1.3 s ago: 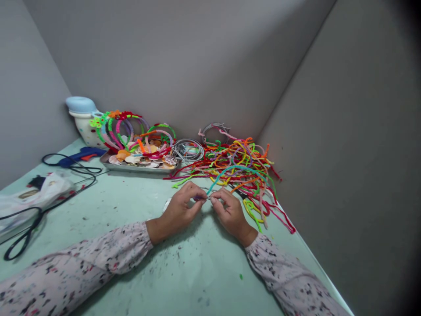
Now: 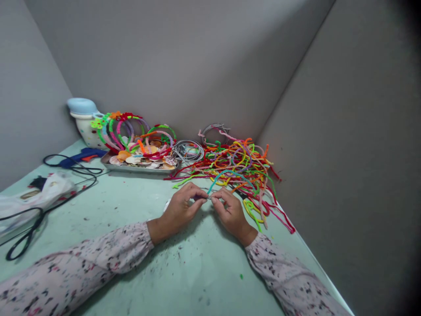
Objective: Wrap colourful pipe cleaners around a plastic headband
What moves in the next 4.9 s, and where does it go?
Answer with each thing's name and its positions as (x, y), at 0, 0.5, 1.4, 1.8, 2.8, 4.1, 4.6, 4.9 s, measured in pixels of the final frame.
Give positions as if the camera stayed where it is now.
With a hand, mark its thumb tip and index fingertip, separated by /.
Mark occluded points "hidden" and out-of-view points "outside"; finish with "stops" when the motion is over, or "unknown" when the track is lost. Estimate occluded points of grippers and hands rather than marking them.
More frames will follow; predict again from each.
teal pipe cleaner: (230, 172) (235, 165) (234, 162) (240, 173) (245, 168) (240, 169) (239, 171) (236, 165)
grey headband with purple wrapping: (207, 197) (206, 196) (205, 196) (205, 195) (209, 189) (205, 197) stops
left hand: (204, 199)/(208, 197) (204, 198)/(204, 195) (202, 197)/(203, 198) (202, 196)/(204, 189) (198, 190)/(199, 180) (205, 193)/(201, 200) stops
right hand: (214, 199)/(210, 201) (214, 198)/(209, 195) (213, 196)/(216, 186) (213, 194)/(214, 195) (217, 191)/(219, 192) (210, 199)/(211, 201) stops

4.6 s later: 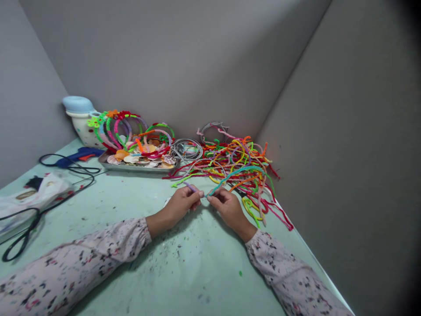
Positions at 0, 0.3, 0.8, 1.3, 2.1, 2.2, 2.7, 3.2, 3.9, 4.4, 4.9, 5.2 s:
teal pipe cleaner: (238, 169) (235, 163) (234, 165) (230, 163) (227, 160) (230, 162) (231, 162) (232, 163) (236, 167) (237, 170) stops

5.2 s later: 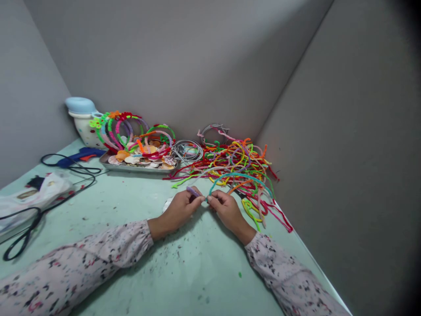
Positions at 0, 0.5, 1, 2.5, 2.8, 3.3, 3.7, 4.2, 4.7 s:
teal pipe cleaner: (237, 174) (226, 148) (230, 156) (230, 157) (228, 159) (229, 163) (228, 164) (227, 172) (230, 174)
left hand: (204, 197)/(201, 204) (200, 187)/(197, 194) (204, 191)/(200, 201) stops
right hand: (209, 197)/(210, 204) (217, 191)/(221, 189) (209, 200)/(213, 197) (208, 198)/(207, 196) stops

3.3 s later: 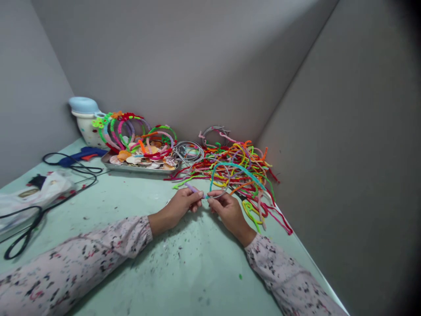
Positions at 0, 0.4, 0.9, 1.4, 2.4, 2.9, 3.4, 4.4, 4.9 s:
teal pipe cleaner: (230, 164) (229, 166) (228, 174) (231, 176) (235, 183) (243, 205) (243, 202) (240, 206) (239, 206)
left hand: (205, 193)/(201, 199) (205, 193)/(202, 199) (205, 194)/(202, 200) (205, 194)/(202, 199) (204, 194)/(202, 200) (203, 192)/(201, 200) (206, 197)/(203, 204) (201, 199)/(200, 202) (201, 201)/(200, 203)

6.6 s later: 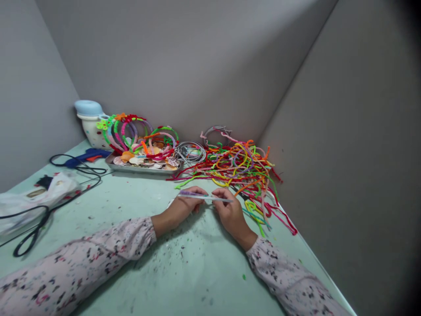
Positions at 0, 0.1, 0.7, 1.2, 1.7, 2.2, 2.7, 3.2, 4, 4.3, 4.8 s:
teal pipe cleaner: (245, 212) (246, 213) (245, 202) (250, 227) (250, 225) (248, 223) (250, 226) (248, 225) (222, 235) stops
left hand: (205, 198)/(208, 199) (205, 196)/(209, 196) (204, 197)/(205, 200) (205, 198)/(204, 203) (205, 198)/(204, 203) (204, 200)/(204, 204) (204, 200)/(203, 203) (202, 198)/(202, 202) (205, 199)/(202, 204) (204, 196)/(201, 204) (204, 197)/(197, 206)

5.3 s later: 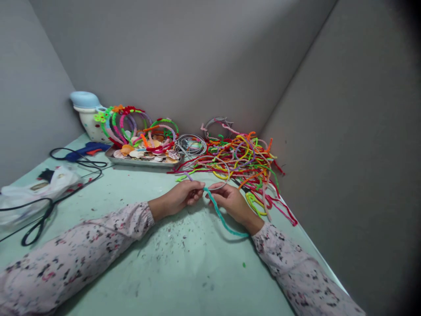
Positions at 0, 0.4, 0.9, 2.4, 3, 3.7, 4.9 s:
teal pipe cleaner: (222, 219) (220, 214) (219, 224) (229, 204) (230, 204) (230, 206) (238, 179)
grey headband with purple wrapping: (206, 189) (203, 182) (206, 189) (206, 190) (207, 192) (206, 192) (203, 180)
left hand: (205, 185)/(199, 196) (202, 180)/(197, 188) (207, 185)/(199, 197) (206, 189)/(201, 198) (205, 191)/(202, 199) (206, 192)/(205, 197) (201, 177)/(198, 188)

